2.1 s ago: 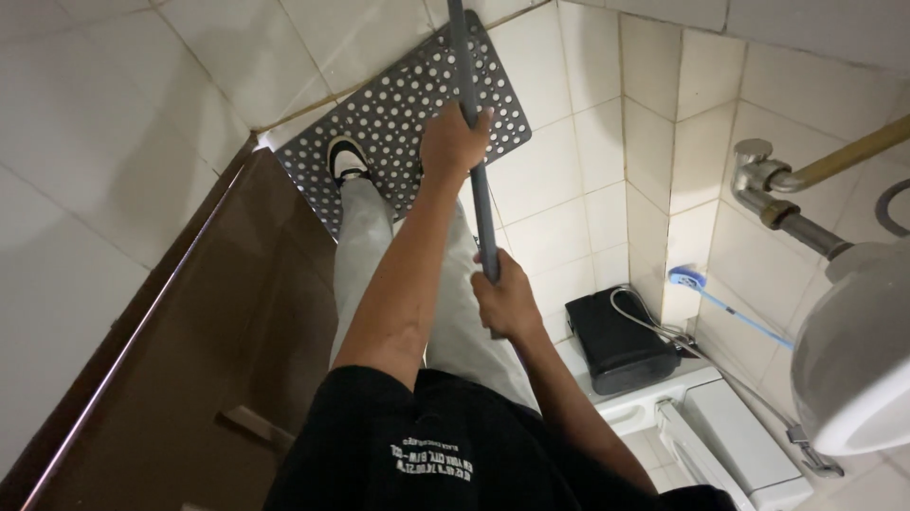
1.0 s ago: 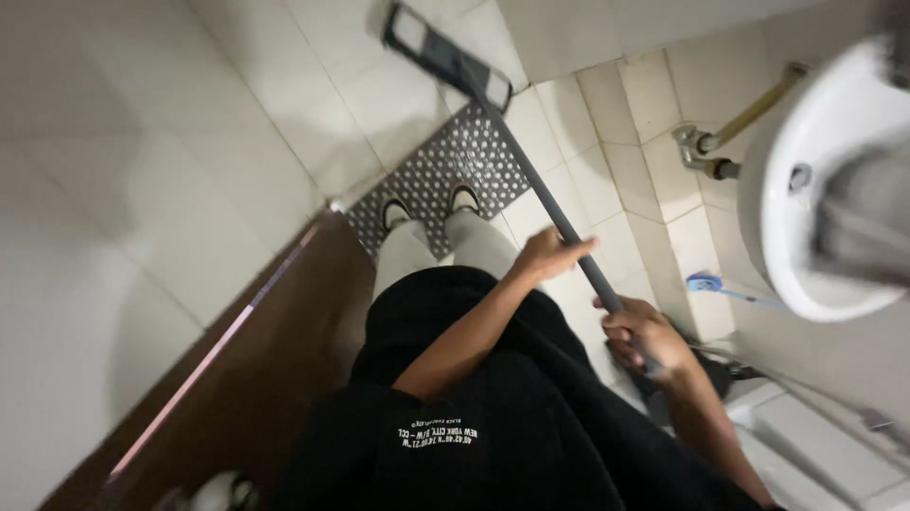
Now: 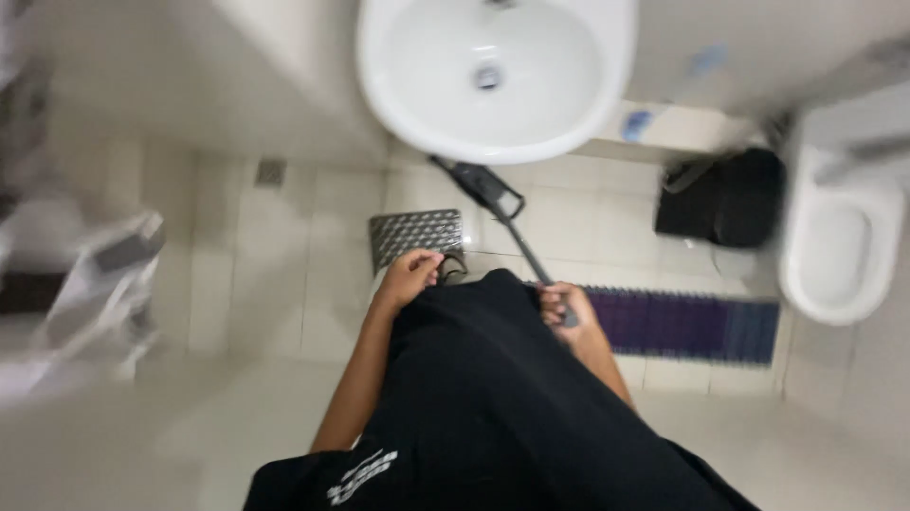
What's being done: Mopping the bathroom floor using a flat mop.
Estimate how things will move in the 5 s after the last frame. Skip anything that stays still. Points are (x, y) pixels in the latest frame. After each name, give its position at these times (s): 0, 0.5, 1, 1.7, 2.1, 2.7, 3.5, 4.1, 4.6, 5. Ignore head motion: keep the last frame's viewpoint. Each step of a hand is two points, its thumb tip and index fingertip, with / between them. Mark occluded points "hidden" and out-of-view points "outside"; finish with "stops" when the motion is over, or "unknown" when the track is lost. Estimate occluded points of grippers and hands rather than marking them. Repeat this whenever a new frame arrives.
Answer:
flat mop with grey handle: (512, 231) (513, 229) (539, 237) (606, 225) (573, 227) (575, 224) (474, 229) (495, 271) (491, 226) (454, 227)
left hand: (430, 259)/(434, 259) (486, 275)/(477, 282) (471, 296)/(465, 302) (484, 254)/(480, 256) (483, 265)/(468, 284) (485, 265)/(485, 268) (502, 312)/(498, 304) (499, 278)/(490, 274) (506, 288)/(502, 283) (464, 289)/(461, 281)
right hand: (546, 288)/(540, 287) (498, 317)/(488, 313) (470, 306)/(462, 305) (516, 258)/(502, 261) (490, 272)/(477, 273) (495, 266)/(486, 264) (503, 347)/(508, 328) (502, 291)/(506, 275) (522, 287)/(531, 274) (472, 300)/(481, 284)

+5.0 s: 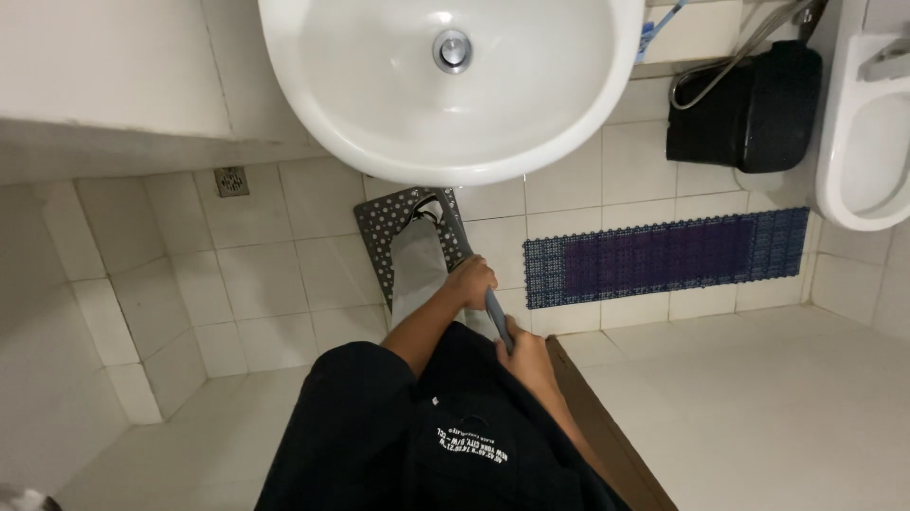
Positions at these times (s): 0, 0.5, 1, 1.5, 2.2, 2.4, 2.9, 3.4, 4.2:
flat mop with grey handle: (462, 244) (532, 259) (531, 294) (555, 273) (486, 252) (427, 246) (385, 287) (454, 300) (571, 186)
left hand: (485, 303)/(481, 295) (571, 348)/(572, 331) (536, 313)/(527, 306) (535, 281)/(534, 274) (486, 256)/(493, 246) (450, 221)/(461, 242) (429, 256)/(433, 256) (476, 266)/(480, 255) (512, 271)/(501, 236)
right hand: (499, 339)/(505, 316) (600, 374)/(607, 361) (544, 316)/(550, 289) (577, 290)/(582, 276) (453, 294)/(469, 254) (393, 273)/(396, 254) (395, 259)/(398, 248) (487, 239)/(481, 255) (512, 236)/(502, 241)

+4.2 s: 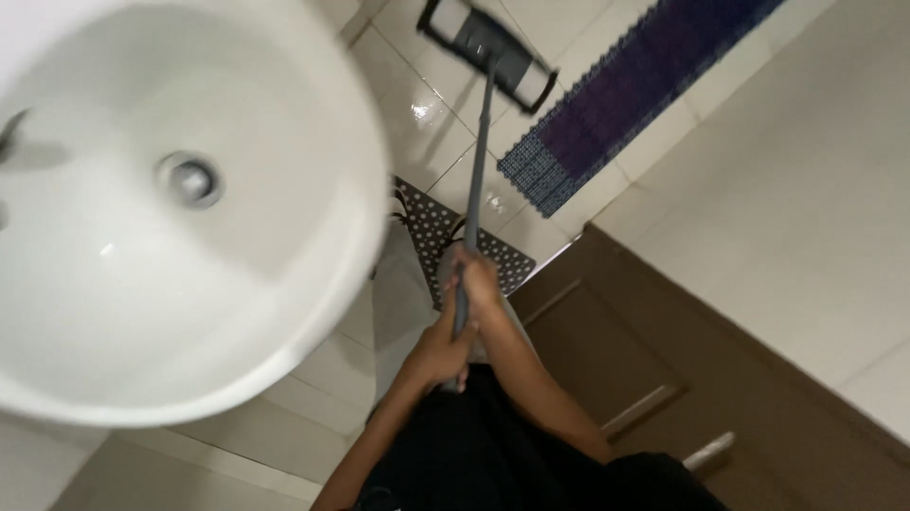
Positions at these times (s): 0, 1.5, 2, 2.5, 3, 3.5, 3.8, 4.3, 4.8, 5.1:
flat mop with grey handle: (479, 163) (636, 159) (774, 57) (818, 21) (752, 64) (835, 19) (805, 34) (740, 65) (761, 54) (686, 106)
left hand: (474, 320)/(445, 277) (573, 280)/(571, 308) (738, 140)/(729, 174) (798, 77)/(791, 110) (713, 205)/(721, 233) (820, 70)/(817, 102) (775, 109)/(773, 139) (712, 168)/(702, 203) (743, 111)/(734, 141) (636, 212)/(627, 242)
right hand: (462, 250)/(455, 263) (577, 231)/(565, 255) (722, 105)/(703, 123) (785, 43)/(762, 60) (744, 141)/(728, 151) (796, 39)/(777, 55) (777, 64)/(756, 78) (722, 119)/(703, 133) (721, 77)/(703, 94) (619, 173)/(607, 185)

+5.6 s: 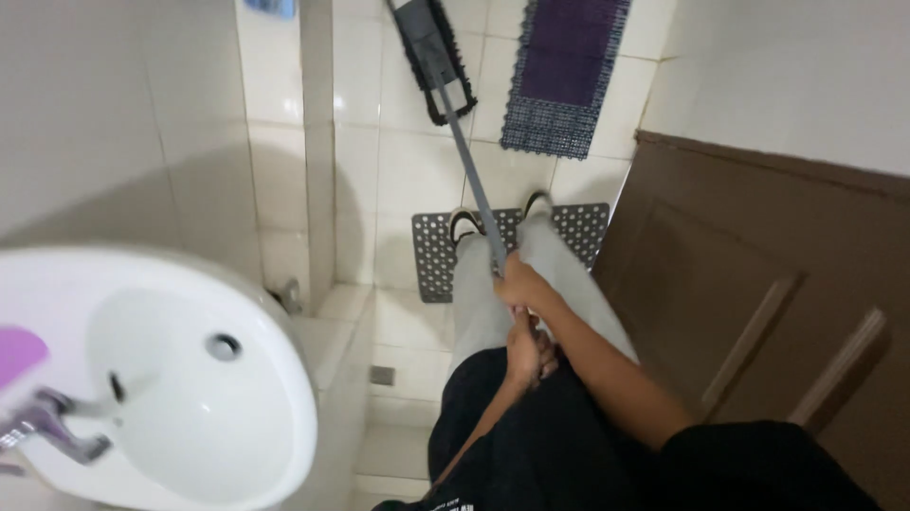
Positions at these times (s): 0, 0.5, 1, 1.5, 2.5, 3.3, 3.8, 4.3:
flat mop with grey handle: (466, 159) (469, 257) (473, 315) (510, 257) (539, 242) (424, 312) (429, 372) (407, 413)
left hand: (516, 309)/(537, 326) (601, 372)/(611, 376) (631, 361)/(643, 362) (740, 431)/(752, 431) (576, 253)/(571, 254) (444, 252)/(441, 261) (437, 340)/(436, 344) (429, 378)/(445, 384)
right hand: (496, 284)/(509, 271) (553, 347)/(557, 322) (572, 353)/(569, 336) (625, 375)/(611, 358) (601, 331)/(606, 297) (446, 401)/(479, 412) (462, 412)/(471, 399) outside/(547, 505)

